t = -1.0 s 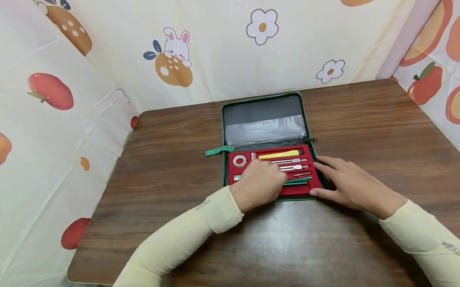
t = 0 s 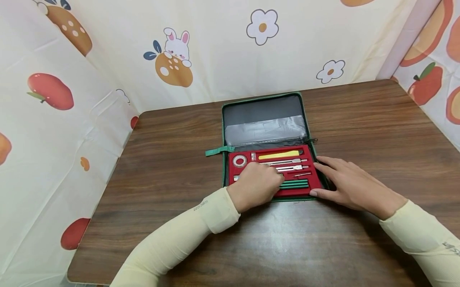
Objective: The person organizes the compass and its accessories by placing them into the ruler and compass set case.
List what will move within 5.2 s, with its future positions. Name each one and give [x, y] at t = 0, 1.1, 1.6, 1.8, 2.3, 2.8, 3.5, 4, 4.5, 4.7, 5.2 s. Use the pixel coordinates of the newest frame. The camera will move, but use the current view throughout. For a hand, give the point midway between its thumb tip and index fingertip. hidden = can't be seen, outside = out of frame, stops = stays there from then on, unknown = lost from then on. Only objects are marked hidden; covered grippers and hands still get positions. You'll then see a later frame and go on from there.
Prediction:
green zippered compass set case: [267, 151] [267, 151] [267, 151] [268, 149] [268, 147] [265, 142] [260, 139] [260, 145] [263, 143] stops
green pencil: [285, 182] [269, 177] [269, 177] [269, 177] [269, 177] [269, 177] [269, 177] [269, 177] [269, 177] hidden hidden
left hand: [280, 186] [222, 120] [221, 111] [220, 109] [217, 103] [216, 101] [209, 102] [214, 119] [224, 145] [230, 151] [235, 156]

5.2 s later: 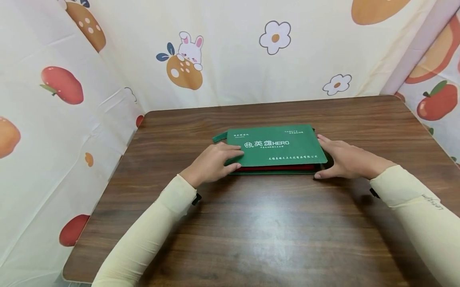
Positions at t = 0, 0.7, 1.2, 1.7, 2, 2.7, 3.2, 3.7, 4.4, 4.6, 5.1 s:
left hand: [242, 160] [241, 166] [248, 168] [278, 163] [279, 165] [281, 167] [281, 167] [281, 167] [281, 167] [280, 166] [280, 163]
right hand: [316, 155] [300, 174] [299, 175] [300, 173] [313, 136] [316, 132] [324, 138] [328, 148] [331, 163] [334, 172] [332, 173]

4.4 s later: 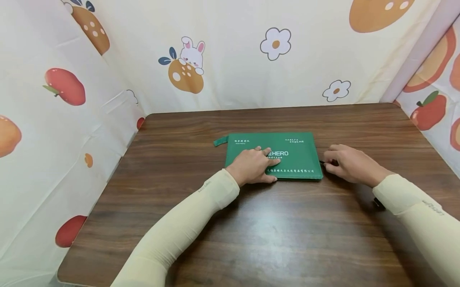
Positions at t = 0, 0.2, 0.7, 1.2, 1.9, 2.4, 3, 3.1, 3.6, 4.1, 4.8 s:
green zippered compass set case: [273, 156] [273, 156] [270, 152] [268, 151] [262, 155] stops
left hand: [280, 171] [279, 170] [279, 167] [260, 141] [241, 154] [238, 157] [238, 152] [240, 151] [249, 148] stops
right hand: [330, 168] [332, 177] [330, 178] [323, 170] [318, 149] [313, 151] [305, 162] [302, 165] [290, 179] stops

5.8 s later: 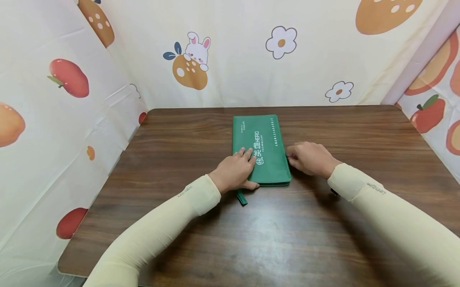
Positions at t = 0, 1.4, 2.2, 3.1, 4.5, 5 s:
green zippered compass set case: [259, 150] [262, 151] [252, 155] [243, 153] [240, 151] [248, 153]
right hand: [296, 161] [299, 186] [303, 169] [297, 149] [280, 185] [281, 177]

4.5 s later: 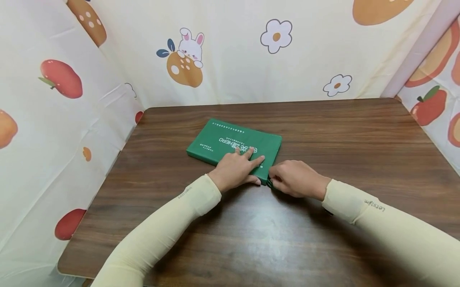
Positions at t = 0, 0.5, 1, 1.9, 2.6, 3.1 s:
green zippered compass set case: [236, 149] [244, 151] [262, 169] [262, 164] [258, 165] [260, 148]
left hand: [263, 170] [270, 180] [263, 205] [246, 186] [246, 183] [247, 160]
right hand: [276, 183] [277, 174] [278, 153] [298, 167] [287, 187] [280, 167]

